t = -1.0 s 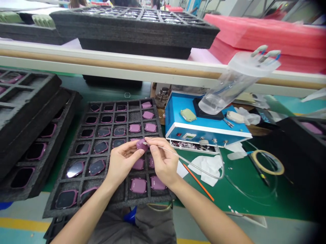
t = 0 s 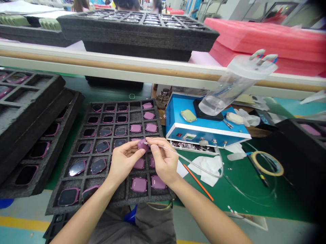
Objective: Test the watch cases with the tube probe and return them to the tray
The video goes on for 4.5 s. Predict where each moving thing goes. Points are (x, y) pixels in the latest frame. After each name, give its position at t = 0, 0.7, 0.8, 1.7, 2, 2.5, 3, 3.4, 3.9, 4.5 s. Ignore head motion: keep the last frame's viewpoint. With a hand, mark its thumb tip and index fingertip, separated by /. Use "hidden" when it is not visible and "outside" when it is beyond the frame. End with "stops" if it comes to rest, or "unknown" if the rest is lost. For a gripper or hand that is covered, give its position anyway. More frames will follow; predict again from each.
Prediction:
clear tube probe: (184, 159) (188, 164) (189, 161) (188, 159) (184, 157) (180, 156) (180, 157) (180, 158) (183, 158) (184, 158)
purple watch case: (143, 145) (143, 145) (134, 123) (136, 118) stops
purple watch case: hidden hidden (118, 163) (124, 152) (141, 148) (138, 147) (138, 147) (138, 146) (143, 143) (144, 142)
left hand: (147, 150)/(143, 142) (143, 146)/(142, 137) (132, 126)/(134, 117) (128, 153)/(132, 147) (147, 150)/(144, 144) (147, 151)/(144, 145) (147, 152)/(144, 144) (146, 151)/(144, 144) (147, 149)/(143, 142) (147, 148)/(143, 142)

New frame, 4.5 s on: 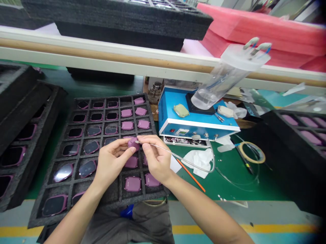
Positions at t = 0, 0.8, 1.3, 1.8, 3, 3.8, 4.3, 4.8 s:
purple watch case: (133, 143) (133, 143) (132, 144) (126, 105) stops
purple watch case: (110, 141) (110, 141) (110, 141) (110, 141) (132, 147) (132, 147) (132, 146) (133, 143)
left hand: (139, 148)/(134, 141) (138, 148)/(134, 141) (136, 149)/(134, 142) (124, 102)/(127, 96) (137, 152)/(136, 143) stops

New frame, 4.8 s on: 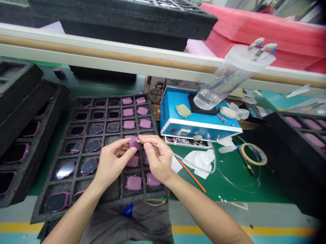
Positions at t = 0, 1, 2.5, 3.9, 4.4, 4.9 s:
purple watch case: (134, 142) (134, 143) (114, 186) stops
purple watch case: (113, 127) (113, 127) (113, 127) (129, 143) stops
left hand: (139, 149)/(136, 141) (139, 149)/(136, 141) (110, 181)/(120, 177) (134, 145)/(130, 138) (138, 146)/(132, 141) (138, 146)/(132, 142)

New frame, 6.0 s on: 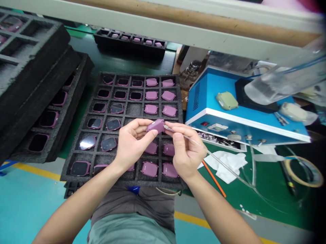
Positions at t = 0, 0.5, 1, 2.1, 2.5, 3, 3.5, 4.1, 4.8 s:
clear tube probe: (211, 154) (215, 155) (215, 155) (215, 154) (214, 154) (214, 155) (223, 171) (212, 160) (213, 155)
purple watch case: (156, 127) (158, 124) (159, 123) (159, 123) (159, 123) (158, 124) (158, 128) (126, 151) hidden
purple watch case: (135, 96) (135, 96) (135, 96) (135, 96) (135, 96) (135, 96) (135, 96) (134, 98) (155, 126)
left hand: (162, 131)/(156, 124) (163, 128)/(154, 121) (163, 128)/(154, 121) (164, 129)/(154, 121) (165, 128)/(154, 121) (163, 128)/(153, 121) (155, 127)/(151, 119) (134, 109)/(136, 107) (161, 130)/(157, 121)

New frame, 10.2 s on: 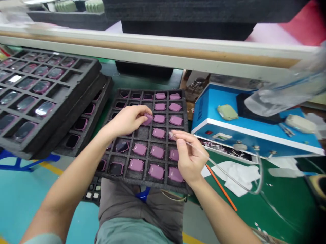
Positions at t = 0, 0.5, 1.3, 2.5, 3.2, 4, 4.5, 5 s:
clear tube probe: (213, 163) (210, 158) (210, 159) (207, 156) (210, 157) stops
purple watch case: (147, 119) (141, 128) stops
purple watch case: (148, 96) (154, 109) (165, 136) (164, 136) (163, 132) stops
right hand: (180, 141)/(175, 138) (178, 138)/(172, 135) (177, 139)/(173, 136) (176, 139)/(172, 136) (176, 137)/(171, 134) stops

